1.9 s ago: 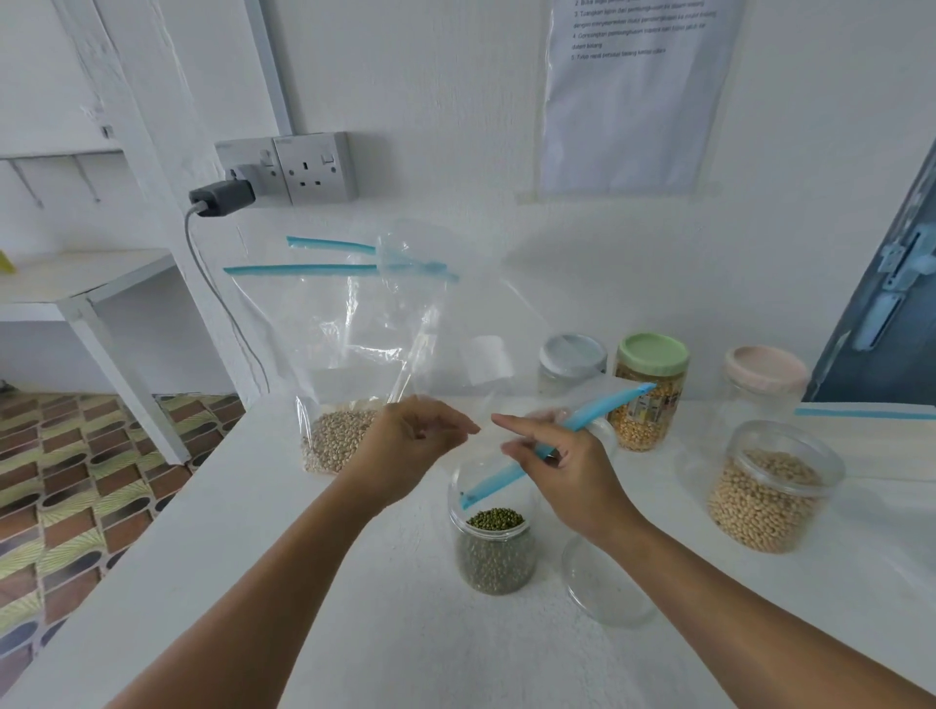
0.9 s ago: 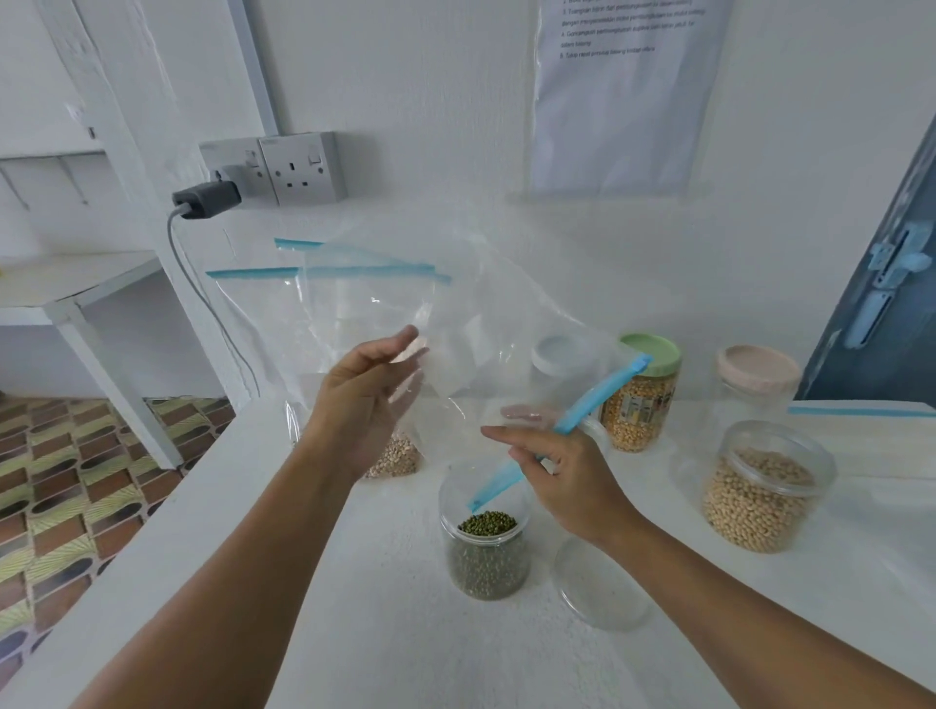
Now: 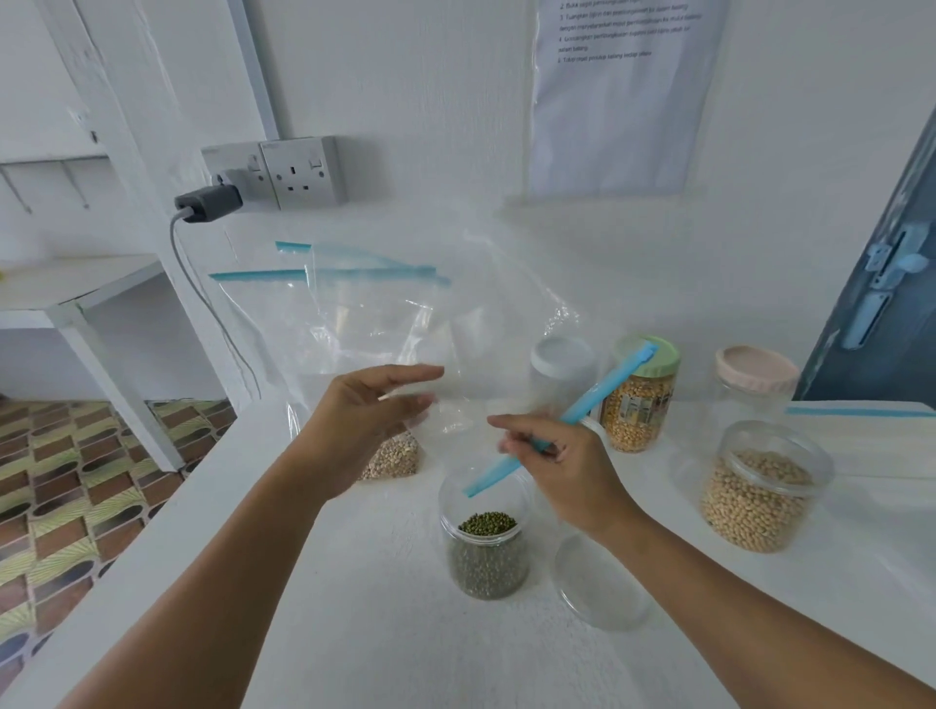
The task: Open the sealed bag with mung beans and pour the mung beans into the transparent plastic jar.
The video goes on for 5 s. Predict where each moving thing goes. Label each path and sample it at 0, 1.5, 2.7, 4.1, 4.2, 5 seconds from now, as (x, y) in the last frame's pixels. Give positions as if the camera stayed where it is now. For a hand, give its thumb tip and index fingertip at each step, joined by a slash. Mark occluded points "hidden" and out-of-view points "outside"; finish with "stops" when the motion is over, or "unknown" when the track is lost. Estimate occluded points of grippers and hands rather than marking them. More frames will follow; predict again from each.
clear zip bag with blue seal and white label: (468, 351) (453, 355) (463, 359) (459, 370) (456, 371) (447, 369)
left hand: (429, 402)/(439, 374) (451, 422)/(463, 392) (468, 433)/(443, 338) (383, 355)/(325, 294) (352, 329)/(286, 274) (326, 301)/(264, 268)
right hand: (512, 441)/(494, 416) (493, 452)/(482, 415) (480, 477)/(494, 401) (500, 455)/(485, 420) stops

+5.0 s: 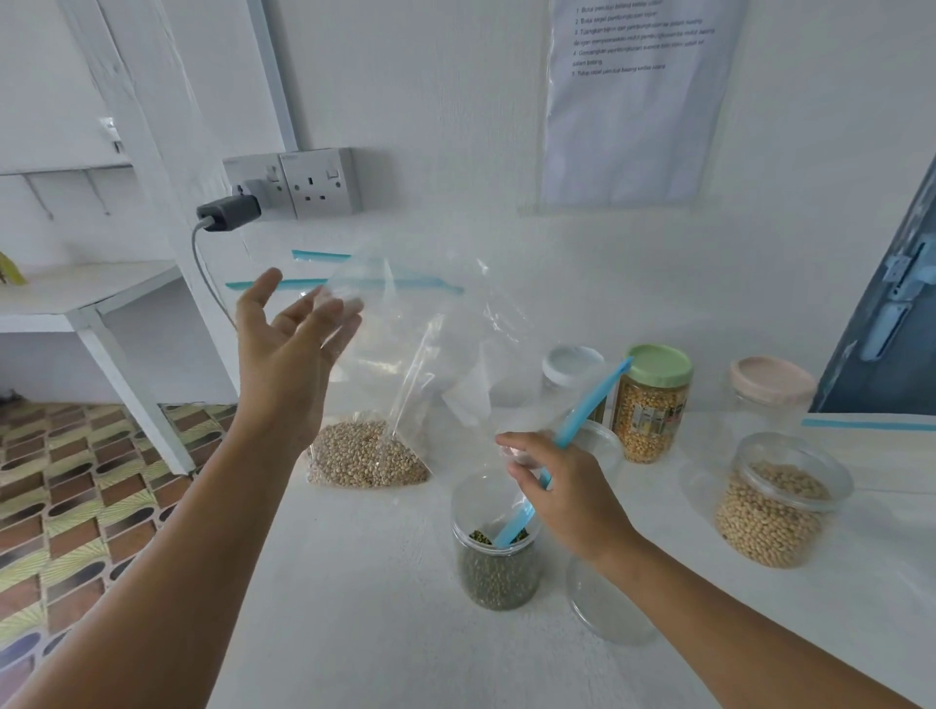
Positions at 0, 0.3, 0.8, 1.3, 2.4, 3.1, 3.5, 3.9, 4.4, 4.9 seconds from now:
left hand: (343, 310)/(283, 276) (331, 292)/(320, 267) (318, 290)/(297, 272) (303, 262)/(272, 251) (370, 347)/(317, 313) (384, 348)/(340, 310) (397, 349)/(355, 310) (393, 340)/(351, 305) (375, 338)/(333, 307) (415, 375)/(345, 346)
right hand: (511, 467)/(496, 439) (507, 470)/(493, 441) (506, 470)/(492, 445) (497, 483)/(484, 436) (495, 485)/(486, 418) (489, 481)/(490, 406) (493, 477)/(494, 411) (488, 478)/(500, 401) (503, 478)/(498, 410) (497, 464)/(512, 401)

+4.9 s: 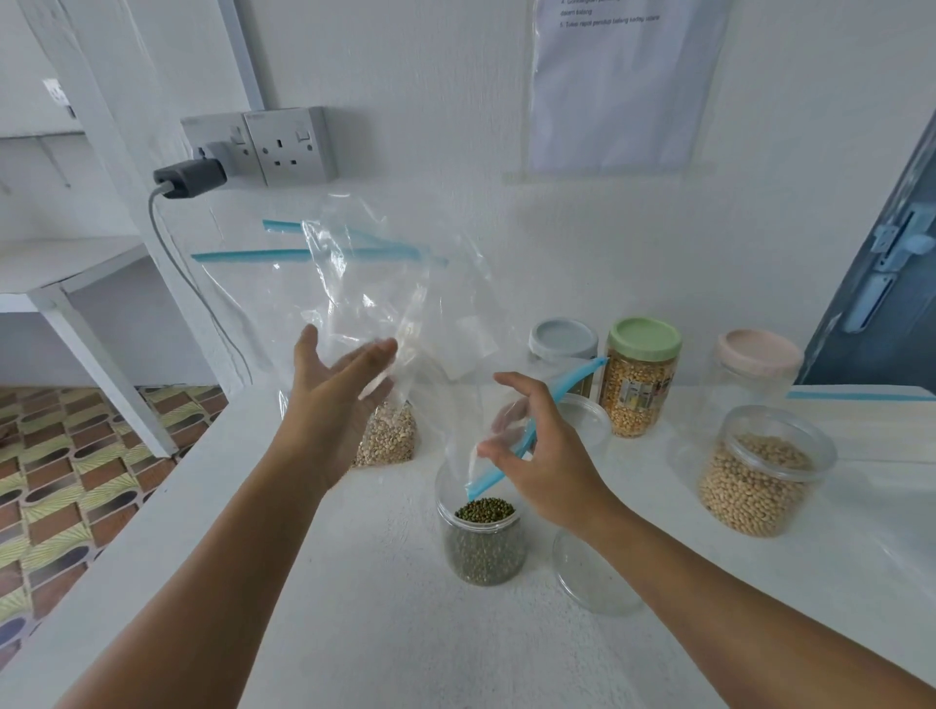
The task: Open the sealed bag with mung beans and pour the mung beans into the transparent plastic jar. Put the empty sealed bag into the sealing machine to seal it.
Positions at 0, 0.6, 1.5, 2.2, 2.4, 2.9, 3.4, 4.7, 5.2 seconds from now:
clear zip bag with blue seal and white label: (442, 339) (438, 335) (447, 352) (430, 356) (419, 353) (415, 361) (423, 361) (496, 470) (501, 474)
left hand: (395, 351)/(321, 322) (467, 455)/(432, 402) (376, 348)/(376, 353) (270, 290)/(276, 299) (246, 311)/(247, 313) (263, 317)/(226, 312) (321, 253)/(268, 226) (439, 272)/(457, 277) (483, 319)/(494, 311)
right hand: (482, 441)/(497, 377) (474, 450)/(499, 373) (494, 458)/(476, 419) (497, 463)/(473, 435) (501, 462)/(477, 427) (487, 447)/(472, 432) (491, 451)/(472, 436) (586, 307)/(559, 316) (600, 321)/(565, 330)

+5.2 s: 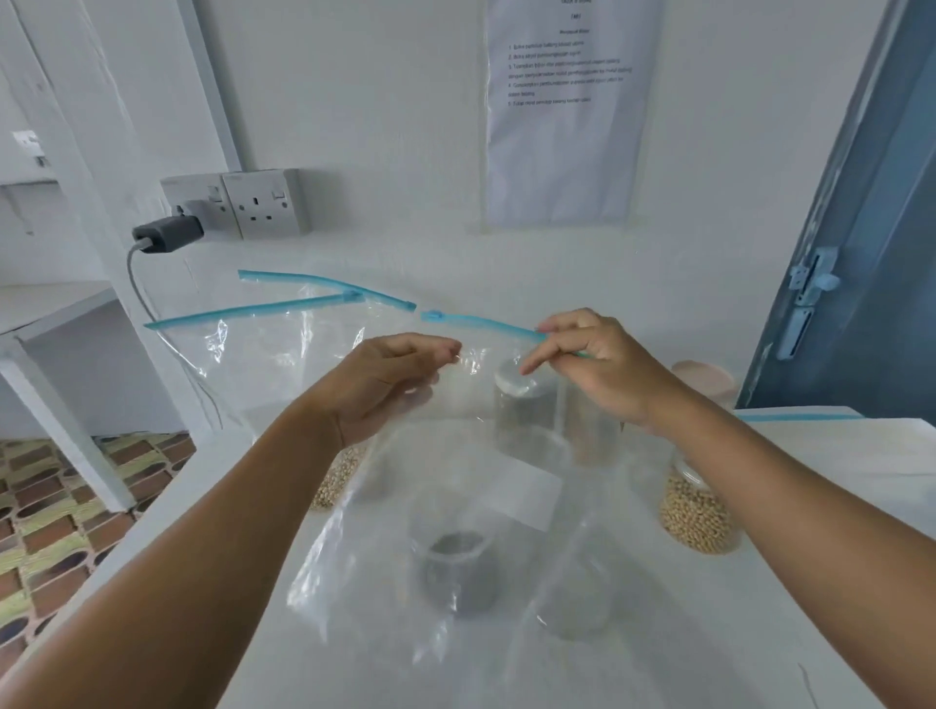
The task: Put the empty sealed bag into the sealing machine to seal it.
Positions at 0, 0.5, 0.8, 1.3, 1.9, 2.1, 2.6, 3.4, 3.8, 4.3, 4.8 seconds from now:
clear zip bag with blue seal and white label: (468, 504) (439, 481) (522, 484) outside outside outside outside outside outside (910, 526) (912, 544)
long white open box: (848, 446) (848, 446) (848, 446) (848, 446) (848, 446) (848, 446) (846, 444) (843, 435) (869, 372) (855, 373) (826, 426)
left hand: (447, 360)/(457, 352) (438, 352)/(447, 334) (468, 345)/(475, 330) (772, 327)/(761, 325) (820, 448)/(835, 438) (810, 457)/(822, 445) (848, 435)/(838, 404) (870, 426)/(831, 404) (860, 382)/(853, 354) (865, 379)/(881, 349) (834, 442)/(841, 405)
right hand: (553, 358)/(521, 367) (561, 427)/(543, 403) (620, 414)/(609, 395) outside outside outside outside outside outside (905, 423)/(887, 419) (908, 430)/(904, 395)

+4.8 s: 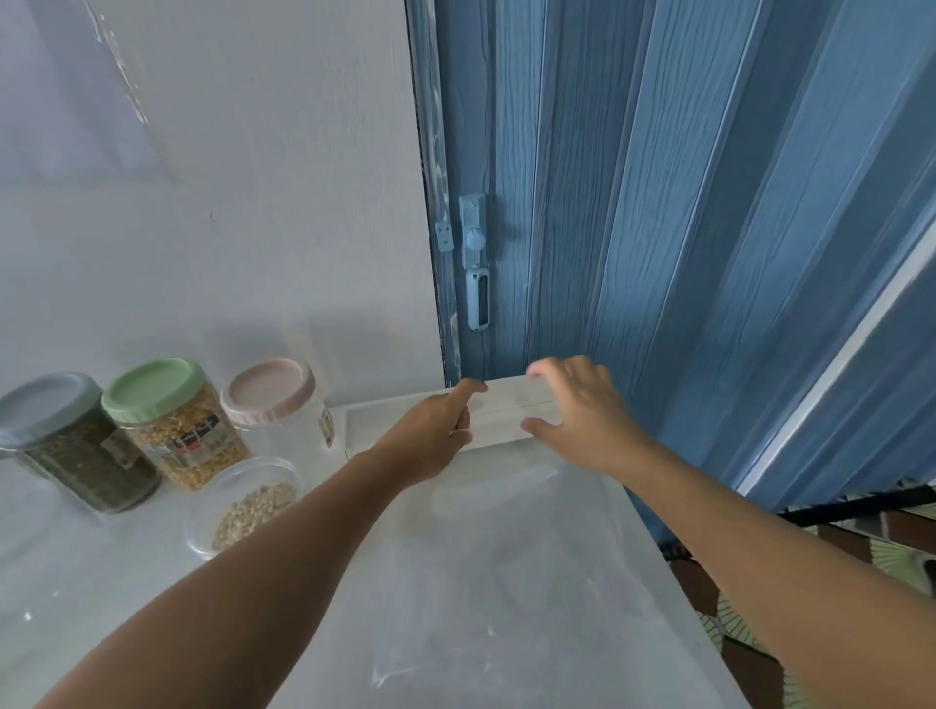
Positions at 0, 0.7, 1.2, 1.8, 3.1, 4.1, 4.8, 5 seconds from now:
long white open box: (468, 415) (477, 429) (476, 439) (477, 447) (484, 477) (492, 525) (502, 529) (502, 524)
left hand: (469, 435)/(482, 389) (478, 542)/(439, 467) (449, 375)/(455, 376) (458, 415)/(465, 409) (464, 402)/(452, 397) (468, 451)/(465, 421) stops
right hand: (523, 419)/(531, 375) (496, 446)/(500, 394) (498, 451)/(496, 403) (498, 453)/(493, 410) (512, 479)/(504, 428) (533, 518)/(524, 489) (526, 540)/(516, 531) (534, 549)/(535, 555)

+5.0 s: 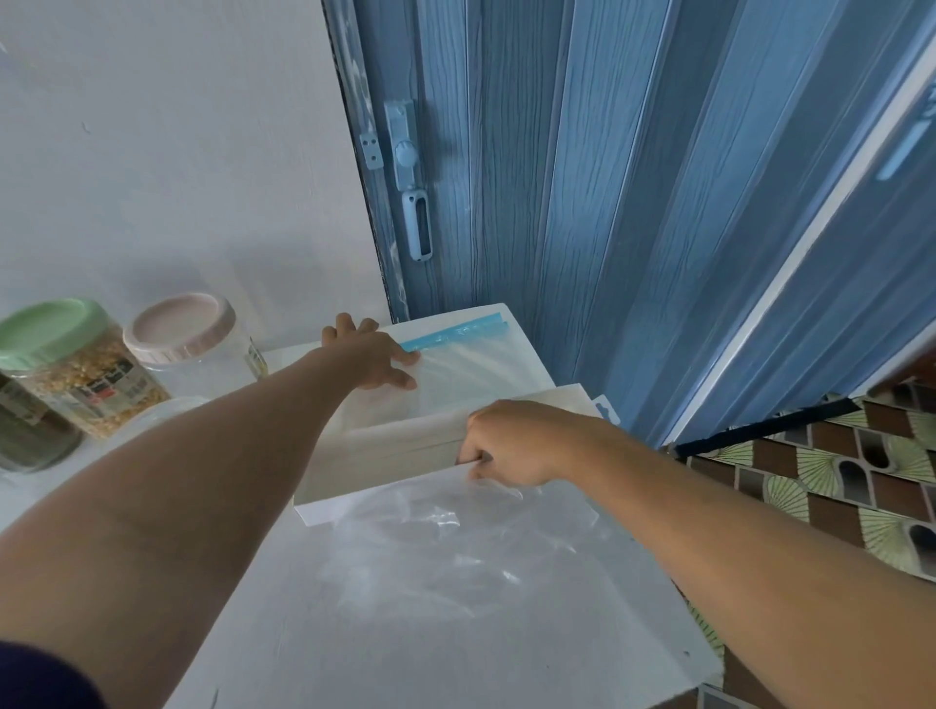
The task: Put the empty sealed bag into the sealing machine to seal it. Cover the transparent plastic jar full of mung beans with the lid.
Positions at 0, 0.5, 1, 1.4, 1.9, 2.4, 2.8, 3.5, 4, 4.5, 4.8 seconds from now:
long white open box: (449, 450) (451, 483) (462, 490) (457, 558) (450, 505) (462, 458) (529, 359) (436, 360) (444, 364) (483, 348) (483, 348)
left hand: (418, 383)/(412, 353) (417, 381)/(413, 354) (416, 378)/(411, 353) (418, 379)/(412, 355) (408, 379)/(395, 351) (396, 420)/(382, 371) (375, 379)/(355, 338) (431, 536)/(424, 429) (434, 531)/(424, 426) (214, 466)/(202, 406) outside
right hand: (479, 469)/(482, 476) (486, 507)/(497, 522) (491, 512)/(520, 513) (499, 589)/(506, 596) (489, 533)/(480, 512) (477, 462)/(478, 460) (523, 364)/(526, 369) (426, 368)/(424, 364) (428, 378)/(427, 369) (191, 403)/(187, 384) outside

